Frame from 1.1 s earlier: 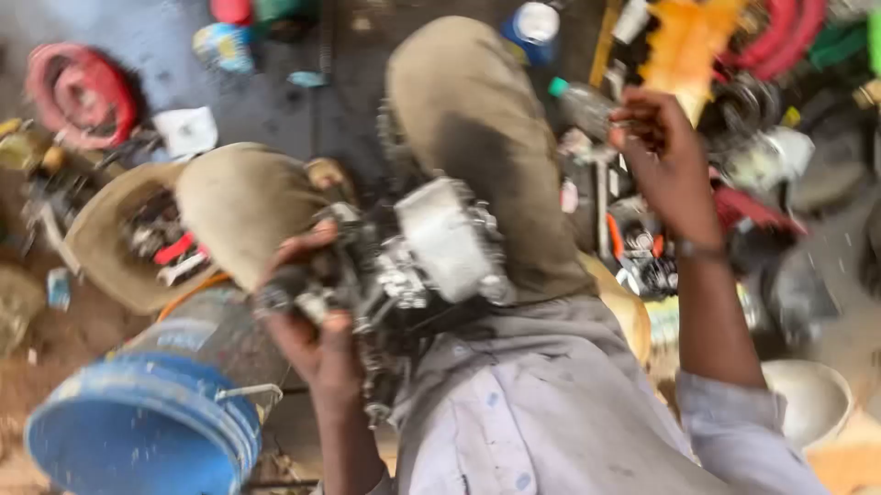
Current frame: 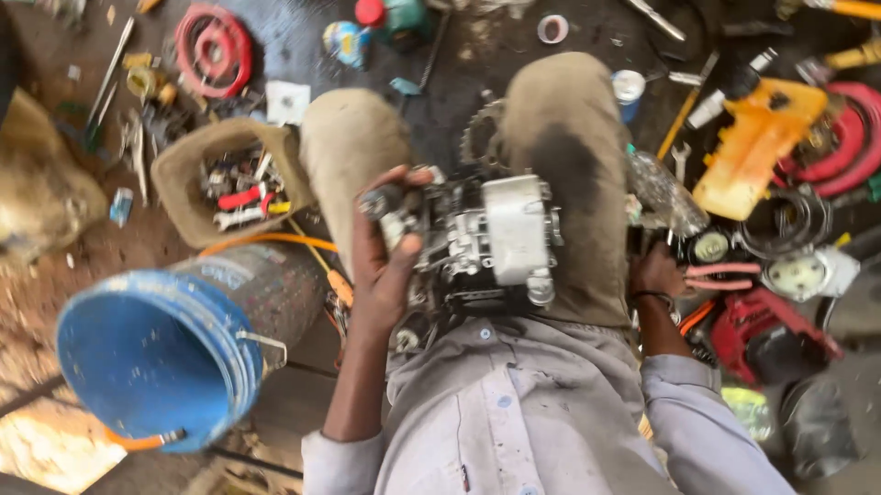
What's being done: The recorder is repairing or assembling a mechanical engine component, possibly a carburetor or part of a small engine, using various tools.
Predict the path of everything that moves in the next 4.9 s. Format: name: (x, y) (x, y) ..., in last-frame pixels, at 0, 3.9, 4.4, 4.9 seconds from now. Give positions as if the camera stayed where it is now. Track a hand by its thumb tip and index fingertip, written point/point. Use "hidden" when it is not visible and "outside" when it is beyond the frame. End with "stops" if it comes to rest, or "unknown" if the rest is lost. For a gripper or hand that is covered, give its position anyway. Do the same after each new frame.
small silver and black engine: (475, 250) hidden (518, 253) (486, 173)

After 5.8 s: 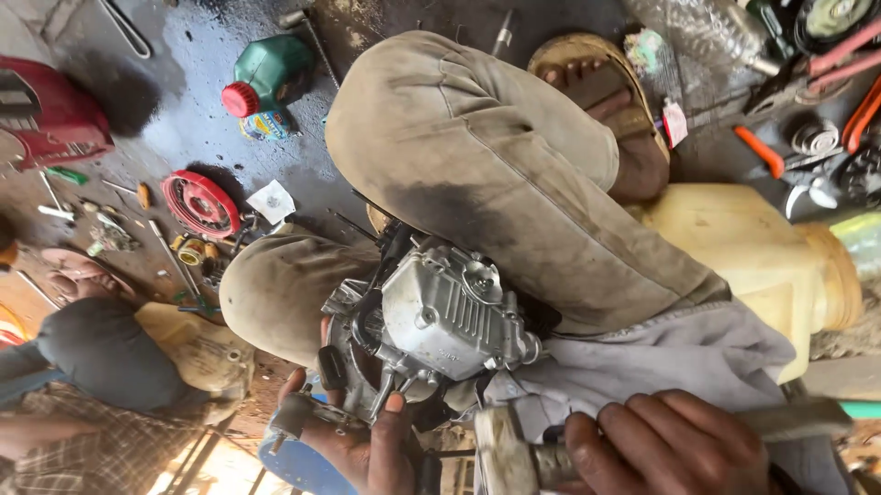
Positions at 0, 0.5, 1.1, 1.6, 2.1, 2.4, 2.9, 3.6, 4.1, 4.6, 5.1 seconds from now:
small silver and black engine: (420, 323) (416, 318) (399, 339) (406, 330) (411, 311) (401, 309) (407, 320) (420, 306) (417, 303) (426, 300) (412, 301)
steel-headed hammer: (530, 461) (546, 428) (498, 352) (481, 324) (462, 300) (467, 327) (461, 380) (492, 374) (525, 402) (503, 163) (537, 196)
left hand: (392, 397)/(291, 368) (390, 389)/(301, 360) (381, 396)/(297, 349) (377, 421)/(324, 352) (380, 412)/(353, 344) (379, 421)/(353, 354) (389, 430)/(354, 373) (402, 419)/(377, 362) (395, 417)/(373, 359) (399, 411)/(380, 354) (392, 413)/(374, 355)
right hand: (565, 448)/(586, 403) (551, 430)/(579, 377) (532, 370)/(525, 338) (509, 347)/(511, 328) (483, 335)/(511, 320) (498, 359)/(519, 357) (468, 400)/(459, 373) (498, 376)/(490, 349) (542, 404)/(499, 372) (531, 212)/(583, 198) (545, 247)/(573, 216)

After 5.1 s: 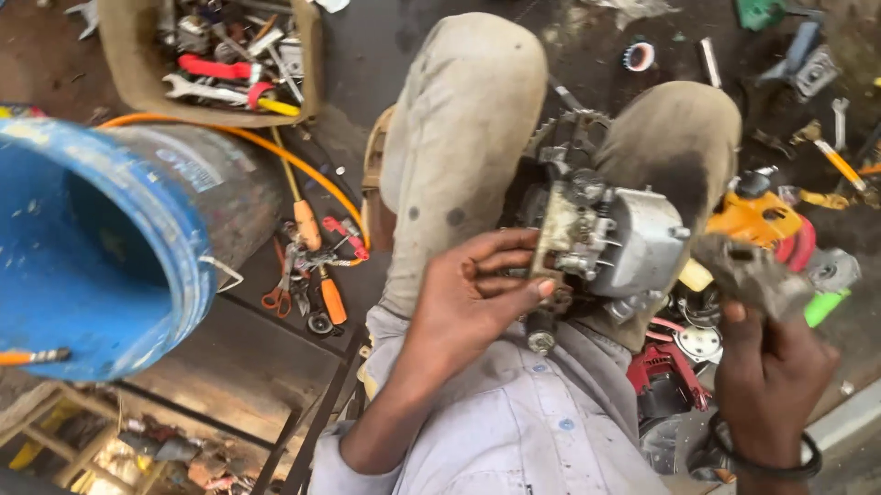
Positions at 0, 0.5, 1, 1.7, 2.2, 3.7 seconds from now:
steel-headed hammer: (754, 279) (688, 321) (619, 335) (674, 277) (723, 341) hidden
left hand: (553, 291)/(542, 238) (553, 287)/(542, 234) (548, 286)/(537, 233) (547, 284)/(534, 231) (480, 208)/(482, 193) (415, 155)/(402, 136)
right hand: (733, 305)/(734, 304) (701, 354)/(706, 347) (641, 347)/(651, 327) (669, 306)/(683, 289) (715, 331)/(717, 342) (619, 233)/(623, 234)

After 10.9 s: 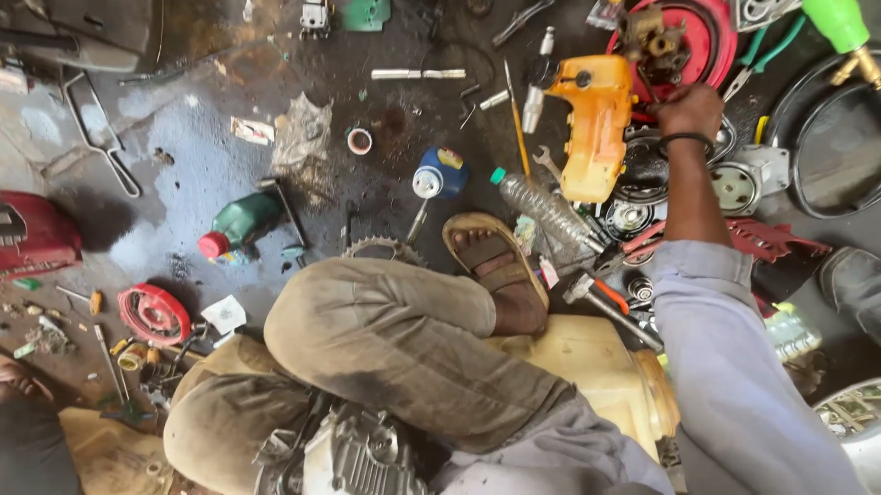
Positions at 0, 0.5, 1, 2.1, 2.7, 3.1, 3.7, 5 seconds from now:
handful of dark bolts: hidden hidden hidden outside outside (416, 426) outside outside
right hand: (653, 111)/(671, 109) (658, 95)/(680, 99) (674, 115)/(683, 135) outside outside (494, 355)/(481, 347) outside outside/(330, 493)

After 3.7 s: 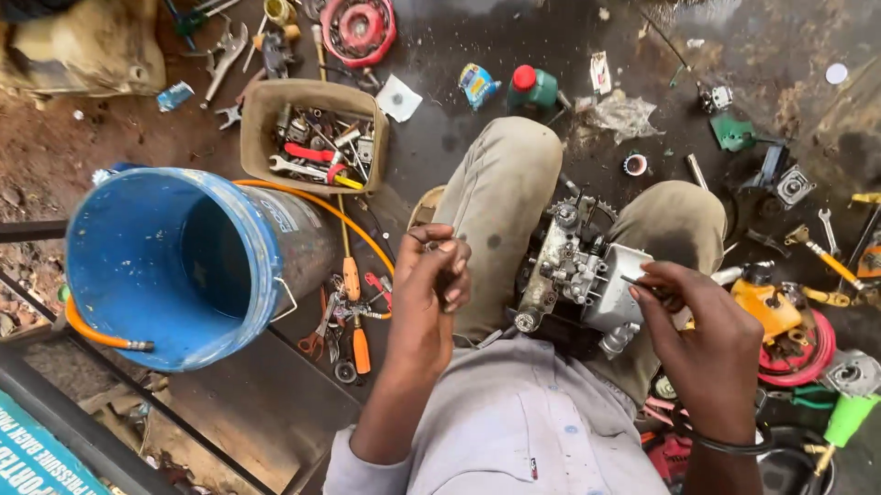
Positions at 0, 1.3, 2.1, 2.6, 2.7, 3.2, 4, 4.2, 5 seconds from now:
handful of dark bolts: (443, 268) (483, 297) (524, 287) hidden hidden hidden (488, 280) (492, 283) (570, 327)
single dark bolt: (636, 282) (600, 280) (607, 265) hidden hidden hidden hidden hidden hidden
single dark bolt: hidden hidden hidden hidden hidden (632, 246) (581, 258) (576, 258) hidden
left hand: (447, 246)/(448, 233) (492, 242)/(515, 226) (529, 247)/(553, 234) (562, 264)/(582, 234) (571, 268)/(586, 225) (543, 257)/(565, 235) (490, 246)/(506, 227) (497, 247)/(513, 227) (564, 273)/(577, 249)
right hand: (642, 291)/(651, 264) (612, 281)/(611, 264) (614, 264)/(618, 249) (600, 289)/(602, 254) (584, 290)/(586, 259) (645, 247)/(655, 234) (584, 258)/(589, 236) (584, 262)/(586, 242) (576, 342)/(595, 315)

